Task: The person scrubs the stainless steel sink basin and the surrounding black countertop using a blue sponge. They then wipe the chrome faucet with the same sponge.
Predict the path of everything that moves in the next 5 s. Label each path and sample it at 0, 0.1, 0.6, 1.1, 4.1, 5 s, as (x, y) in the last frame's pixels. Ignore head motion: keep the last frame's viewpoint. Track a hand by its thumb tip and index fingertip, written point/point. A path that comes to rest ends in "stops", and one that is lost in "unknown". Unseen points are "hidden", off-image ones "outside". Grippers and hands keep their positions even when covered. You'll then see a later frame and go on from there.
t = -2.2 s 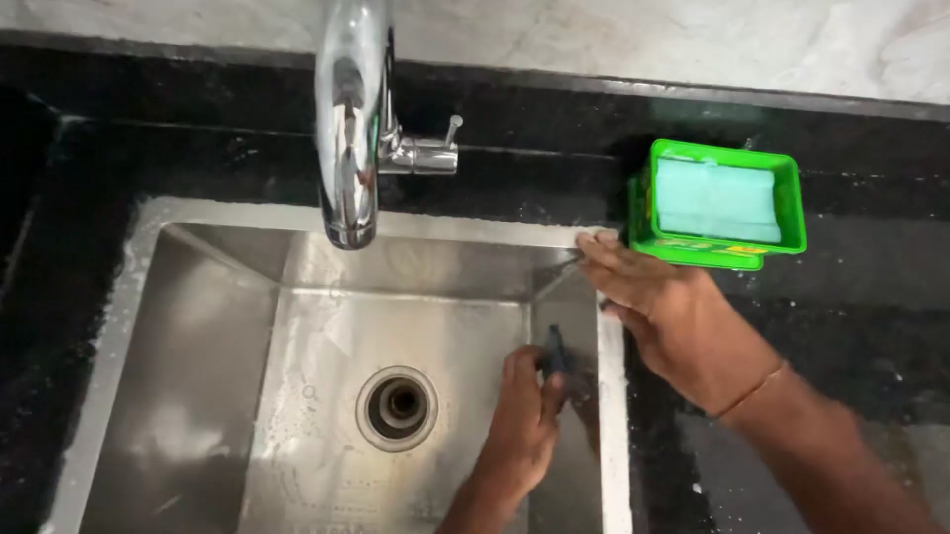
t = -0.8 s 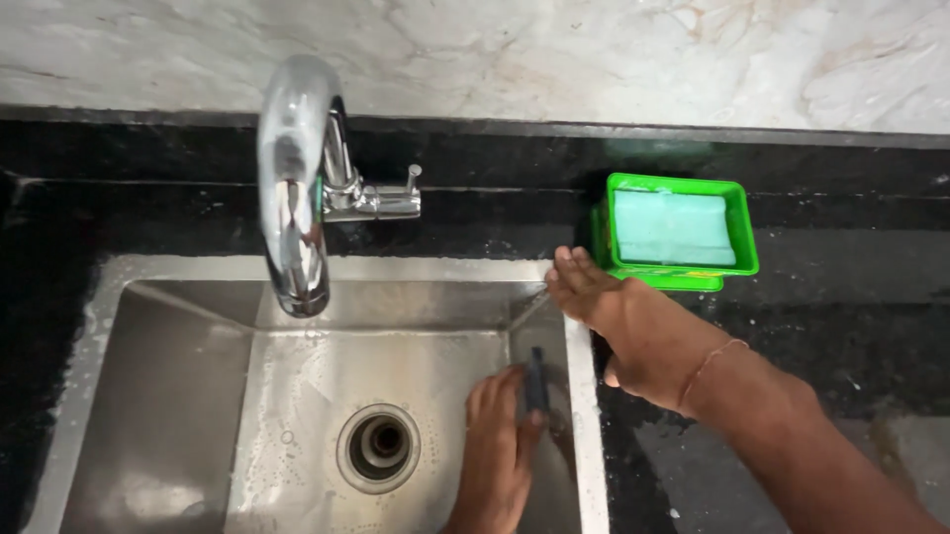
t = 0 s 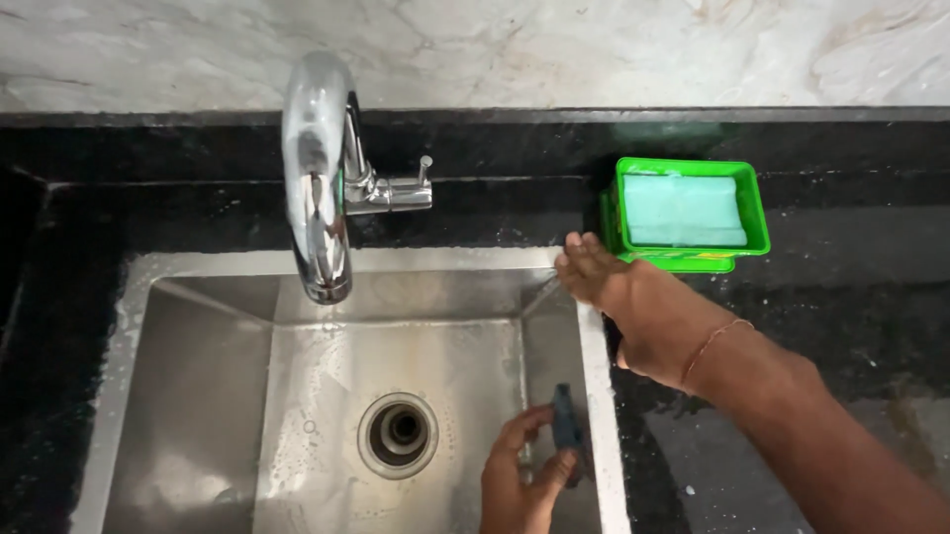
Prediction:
blue sponge: (566, 430) (557, 436) (577, 455) (584, 452) hidden hidden
left hand: (577, 457)/(551, 410) (562, 448)/(541, 425) (596, 492)/(558, 420) (611, 481)/(556, 424) unknown
right hand: (629, 364)/(555, 263) (629, 362)/(554, 262) (624, 363)/(554, 261) (604, 331)/(551, 251) (588, 310)/(536, 252) unknown

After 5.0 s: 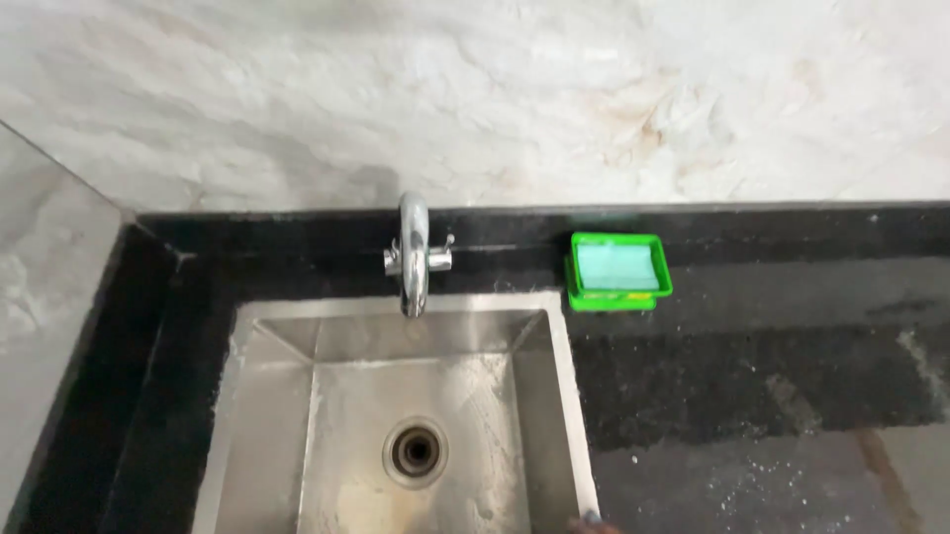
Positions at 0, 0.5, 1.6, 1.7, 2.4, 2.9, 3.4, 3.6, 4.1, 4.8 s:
blue sponge: hidden (521, 295) (447, 280) (448, 288) (405, 276) (351, 292) (309, 283) (288, 280) (310, 292) (471, 301)

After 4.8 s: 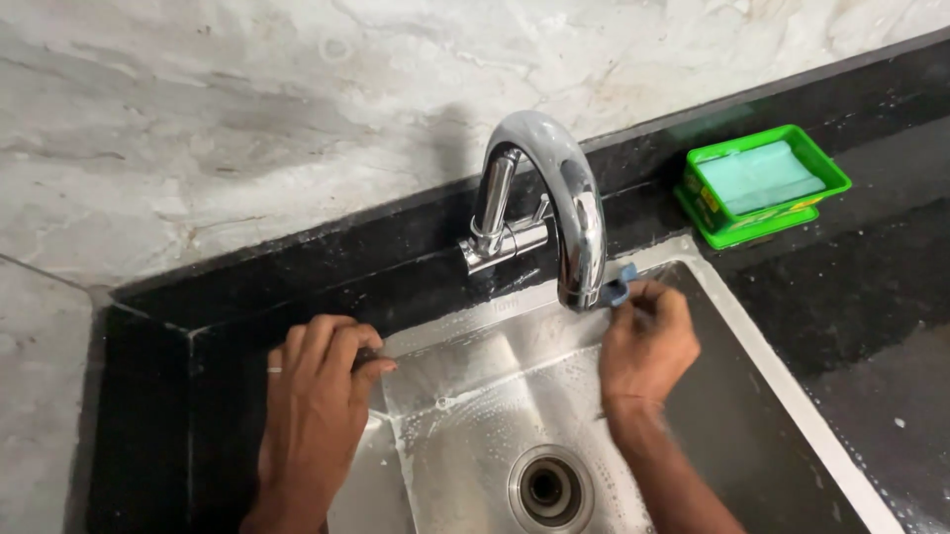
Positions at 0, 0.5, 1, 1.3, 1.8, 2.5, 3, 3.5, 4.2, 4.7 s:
blue sponge: (617, 288) (545, 323) (572, 314) (587, 320) (620, 295) (595, 314) (548, 320) (517, 345) (482, 361) (430, 359)
left hand: (398, 366)/(375, 344) (399, 359)/(372, 337) (400, 365)/(367, 339) (399, 365)/(362, 332) stops
right hand: (613, 301)/(617, 291) (566, 323)/(572, 318) (578, 317)/(586, 314) (602, 319)/(608, 315) (608, 326)/(631, 293) (591, 321)/(604, 318) (548, 327)/(563, 322) (507, 355)/(519, 355) (470, 372)/(482, 370) (418, 375)/(428, 371)

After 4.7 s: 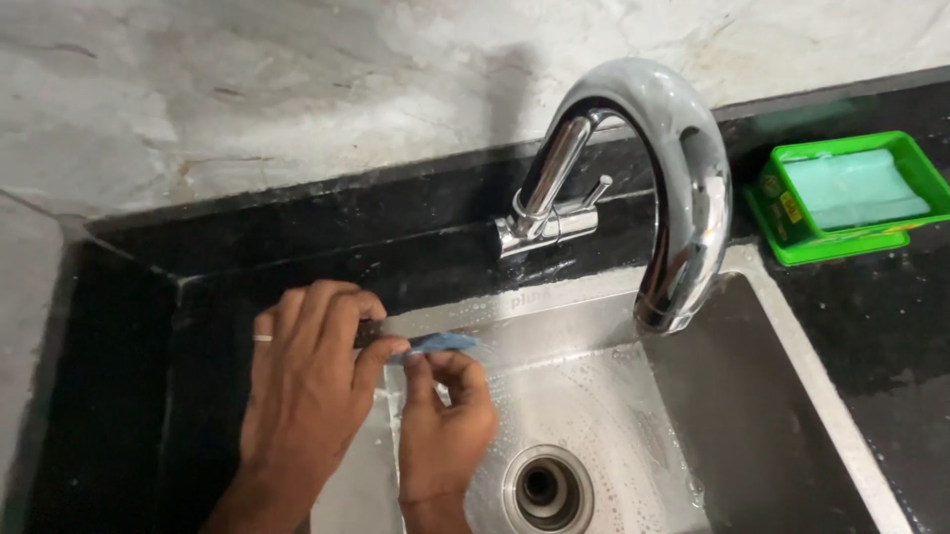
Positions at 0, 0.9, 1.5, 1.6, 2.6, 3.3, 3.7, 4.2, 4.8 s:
blue sponge: (435, 346) (541, 353) (654, 310) (656, 300) (604, 290) (342, 377) (347, 388) (386, 397) (370, 373)
left hand: (406, 341)/(371, 309) (412, 347)/(376, 315) (411, 346)/(377, 314) (410, 345)/(377, 313) (339, 327)/(339, 306) (291, 376)/(284, 332) (283, 361)/(287, 336) (288, 353)/(287, 341) (291, 356)/(281, 339)
right hand: (420, 362)/(431, 358) (557, 355)/(564, 355) (635, 318)/(648, 314) (627, 316)/(656, 302) (584, 304)/(604, 300) (355, 381)/(367, 366) (364, 382)/(370, 374) (387, 391)/(393, 388) (373, 388)/(388, 382)

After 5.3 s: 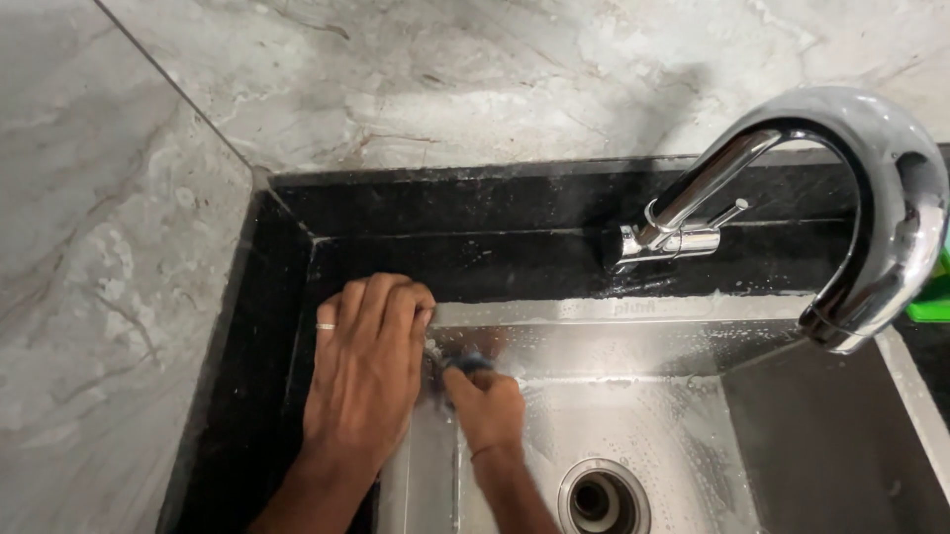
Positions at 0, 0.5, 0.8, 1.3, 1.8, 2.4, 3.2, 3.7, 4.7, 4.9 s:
blue sponge: (468, 366) (448, 415) (446, 423) (432, 440) (433, 424) (430, 430) (443, 450) (423, 488) (398, 456) (409, 434)
left hand: (429, 316)/(425, 306) (440, 317)/(437, 306) (442, 315)/(436, 299) (436, 321)/(434, 307) (428, 312)/(431, 300) (425, 314)/(428, 303) (438, 322)/(435, 308) (440, 328)/(435, 313) (400, 334)/(399, 324) (423, 338)/(412, 326)
right hand: (453, 373)/(456, 385) (455, 419)/(452, 384) (453, 414)/(457, 389) (443, 412)/(446, 406) (435, 429)/(441, 405) (444, 426)/(442, 404) (455, 452)/(455, 458) (430, 500)/(431, 472) (403, 465)/(424, 435) (411, 452)/(423, 417)

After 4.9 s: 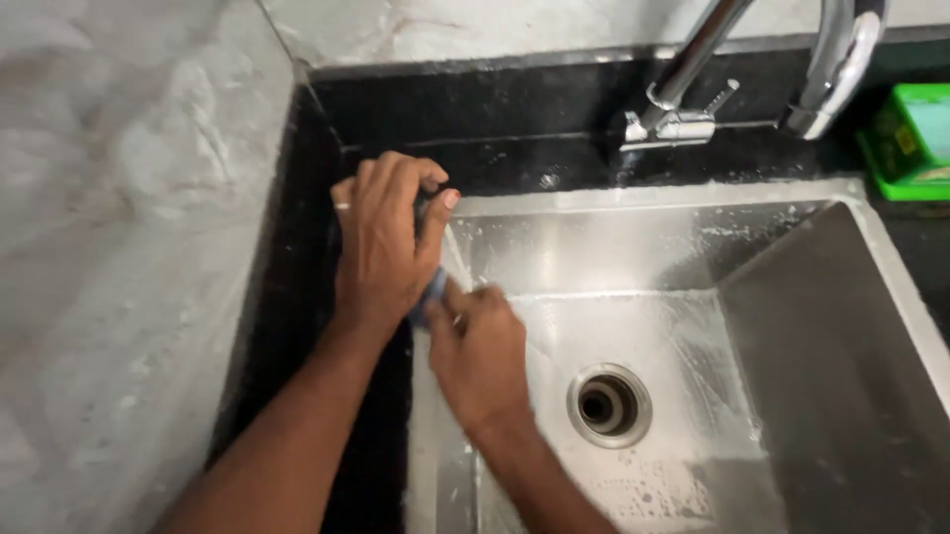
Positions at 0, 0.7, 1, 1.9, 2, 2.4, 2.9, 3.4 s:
blue sponge: (430, 298) (446, 355) (439, 369) (446, 391) (449, 419) (471, 412) (476, 420) (478, 450)
left hand: (445, 192)/(436, 182) (485, 225)/(465, 200) (484, 222)/(463, 194) (489, 216)/(464, 178) (489, 216)/(463, 178) (486, 227)/(458, 187) stops
right hand: (432, 311)/(442, 287) (459, 366)/(460, 362) (440, 391)/(446, 378) (461, 423)/(460, 399) (468, 443)/(461, 417) (486, 420)/(483, 404) (493, 425)/(490, 416) (498, 440)/(495, 436)

